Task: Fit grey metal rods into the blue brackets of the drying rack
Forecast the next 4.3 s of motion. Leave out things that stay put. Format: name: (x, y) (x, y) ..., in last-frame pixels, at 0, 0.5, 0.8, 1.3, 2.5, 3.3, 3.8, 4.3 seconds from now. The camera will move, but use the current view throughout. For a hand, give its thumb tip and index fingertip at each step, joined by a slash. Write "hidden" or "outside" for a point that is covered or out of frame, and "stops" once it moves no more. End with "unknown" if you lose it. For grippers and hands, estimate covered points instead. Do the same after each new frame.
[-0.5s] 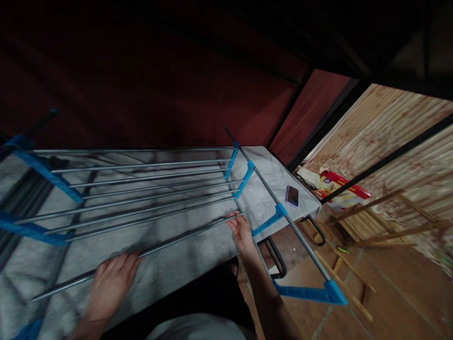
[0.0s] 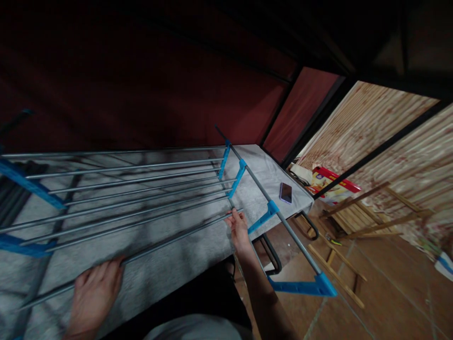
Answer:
left hand: (123, 269)/(126, 260) (120, 272)/(124, 264) (122, 273)/(123, 264) (120, 270)/(117, 264) (125, 272)/(132, 264) (125, 273)/(134, 266) (118, 275)/(127, 266) (111, 282)/(120, 275)
right hand: (234, 210)/(237, 215) (233, 211)/(235, 212) (233, 212)/(234, 210) (231, 213)/(233, 211) (227, 224)/(227, 221) (229, 223)/(231, 223) (230, 222)/(231, 222) (234, 221)/(233, 220)

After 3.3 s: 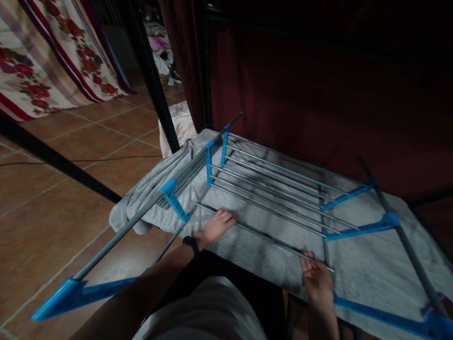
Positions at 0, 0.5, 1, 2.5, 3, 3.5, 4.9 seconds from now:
grey metal rod: (252, 230) (253, 229) (254, 233) (272, 216) (260, 216) (263, 227) (269, 227)
right hand: (314, 260)/(317, 262) (316, 260)/(318, 261) (321, 263)/(321, 261) (364, 259)/(357, 250) (335, 255)/(337, 254) (307, 249)/(305, 249) (314, 253)/(317, 252)

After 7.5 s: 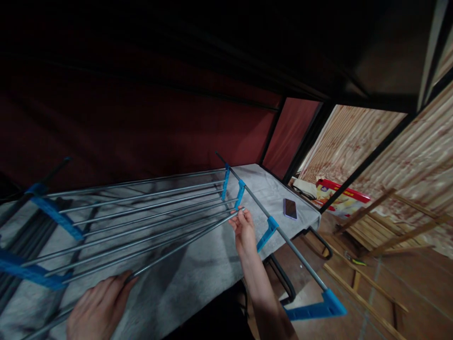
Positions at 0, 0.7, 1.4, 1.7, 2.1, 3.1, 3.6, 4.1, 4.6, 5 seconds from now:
grey metal rod: (166, 256) (167, 272) (180, 263) (173, 267) (174, 264) (62, 296) (150, 176) (168, 259) (168, 263) (165, 265)
left hand: (131, 289)/(132, 278) (157, 278)/(153, 282) (145, 282)/(138, 287) (128, 287)/(124, 294) (117, 284)/(121, 284) (157, 264)/(161, 246) (143, 245)/(145, 233) (166, 270)/(163, 267) (150, 277)/(153, 270) (145, 281)/(147, 276)
right hand: (240, 211)/(240, 210) (223, 227)/(225, 232) (228, 235)/(233, 231) (225, 238)/(232, 236) (222, 236)/(223, 235) (202, 231)/(205, 239) (191, 254)/(186, 254) (222, 224)/(223, 218) (229, 220)/(231, 220) (230, 220)/(231, 217)

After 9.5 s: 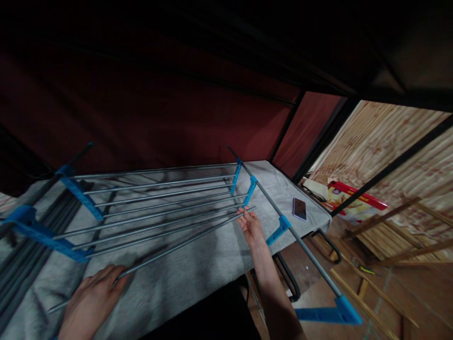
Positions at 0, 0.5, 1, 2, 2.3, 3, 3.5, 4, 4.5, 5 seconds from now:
grey metal rod: (181, 244) (184, 255) (188, 245) (182, 248) (181, 248) (161, 252) (167, 249) (171, 242) (172, 248) (176, 254)
left hand: (124, 277)/(128, 277) (138, 276)/(140, 276) (116, 276)/(123, 272) (80, 271)/(74, 268) (78, 272)/(70, 267) (37, 295)/(16, 300) unknown
right hand: (244, 212)/(246, 210) (241, 223)/(242, 222) (239, 224)/(239, 224) (242, 228)/(242, 226) (242, 228)/(242, 227) (246, 218)/(246, 217) (243, 215)/(244, 213) (237, 217)/(238, 220) (232, 224)/(234, 228) (228, 229)/(233, 235)

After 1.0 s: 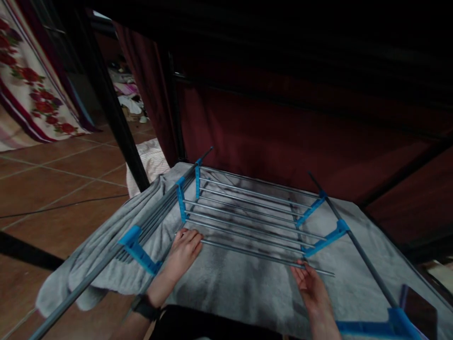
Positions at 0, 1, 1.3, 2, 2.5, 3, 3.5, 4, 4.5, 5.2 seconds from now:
grey metal rod: (249, 252) (245, 251) (244, 251) (231, 245) (234, 244) (239, 241) (238, 247) (240, 255) (238, 253) (236, 258)
left hand: (202, 242)/(205, 242) (189, 226)/(187, 222) (188, 226)/(186, 220) (171, 227)/(165, 224) unknown
right hand: (305, 265)/(304, 265) (308, 272)/(309, 270) (308, 272)/(309, 271) (319, 265)/(319, 263) (317, 259)/(319, 257) (309, 257)/(309, 261) (300, 261)/(301, 267) (294, 264)/(296, 274) (286, 266)/(289, 271) (281, 272)/(282, 269)

